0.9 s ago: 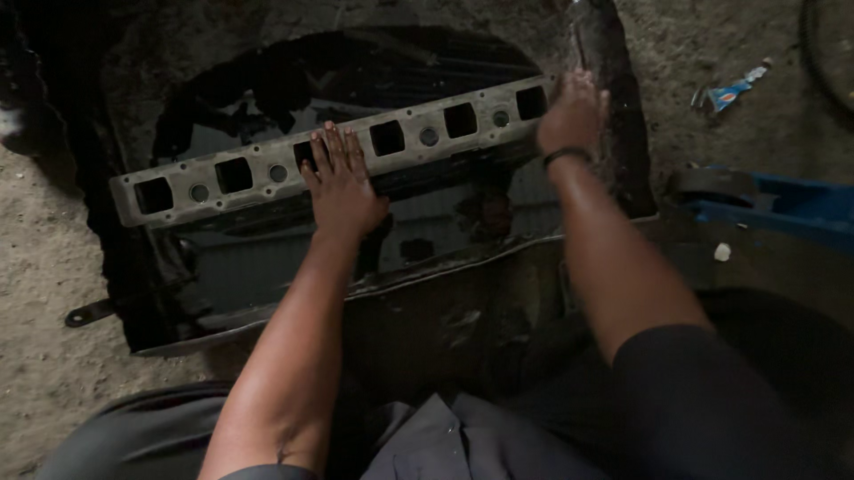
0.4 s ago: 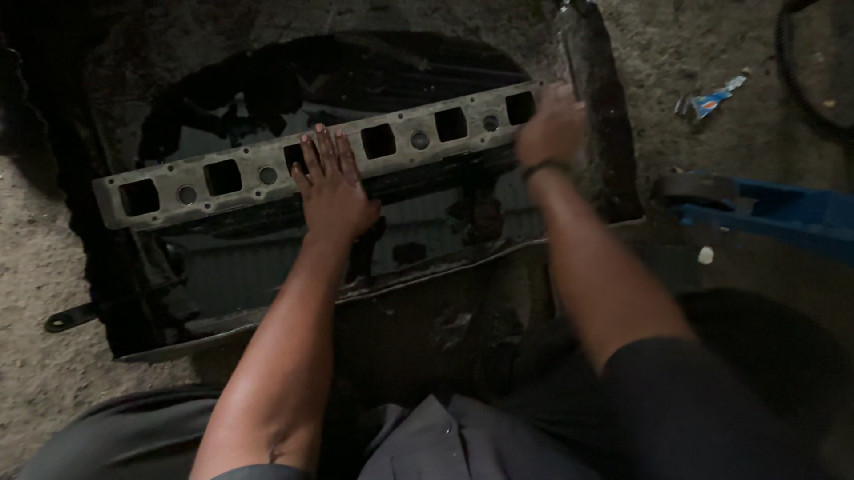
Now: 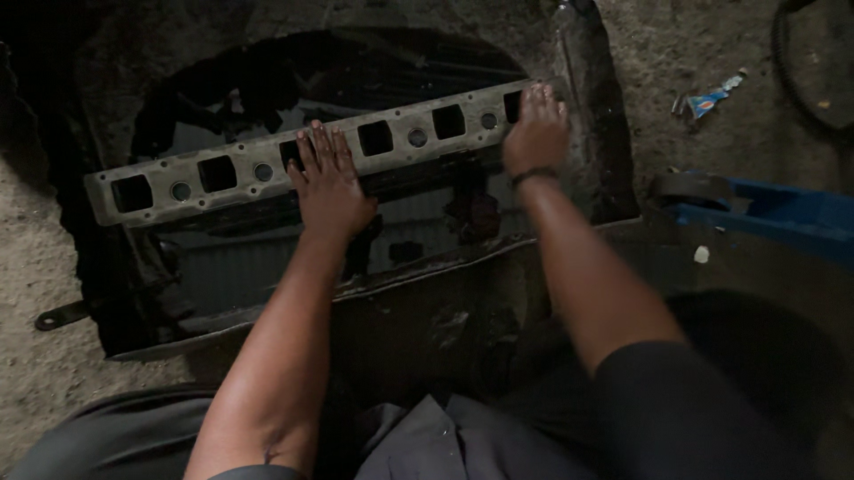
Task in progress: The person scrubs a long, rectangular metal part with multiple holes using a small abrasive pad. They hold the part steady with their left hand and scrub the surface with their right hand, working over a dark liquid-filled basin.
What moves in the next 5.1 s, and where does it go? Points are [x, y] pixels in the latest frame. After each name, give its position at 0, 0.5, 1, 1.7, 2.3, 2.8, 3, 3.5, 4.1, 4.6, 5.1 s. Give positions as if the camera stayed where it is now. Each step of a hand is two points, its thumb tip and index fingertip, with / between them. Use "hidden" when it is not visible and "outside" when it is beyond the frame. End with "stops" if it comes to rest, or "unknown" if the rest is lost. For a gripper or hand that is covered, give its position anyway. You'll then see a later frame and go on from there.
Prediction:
small abrasive pad: [540, 97] [560, 88] [546, 94] [545, 99] [560, 91] [551, 96] [551, 84] [555, 90] [559, 91] [560, 101] [556, 114]
right hand: [527, 118]/[531, 88] [559, 100]/[564, 69] [532, 113]/[537, 80] [533, 117]/[543, 86] [554, 101]/[561, 71] [536, 104]/[553, 74] [544, 96]/[548, 66] [543, 104]/[556, 71] [552, 107]/[559, 75] [556, 107]/[565, 79] [546, 131]/[551, 105]

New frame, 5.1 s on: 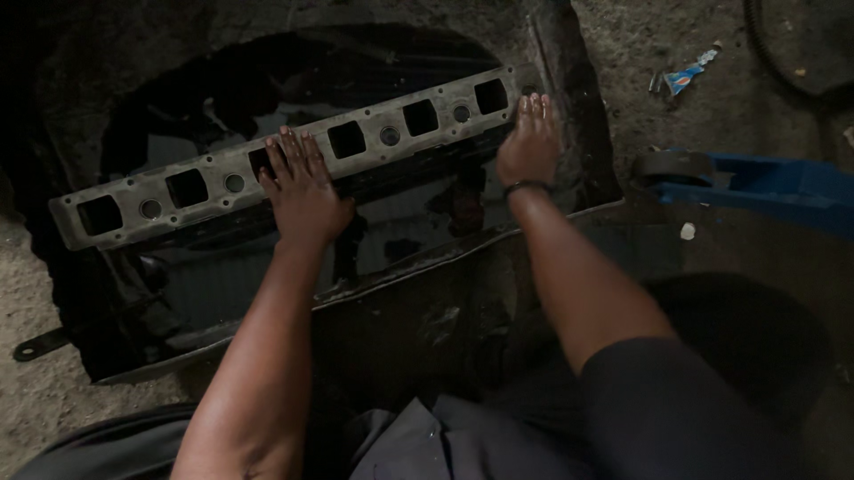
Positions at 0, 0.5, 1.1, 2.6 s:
right hand: [522, 124]/[525, 98] [536, 103]/[541, 76] [535, 103]/[538, 77] [528, 115]/[520, 85]

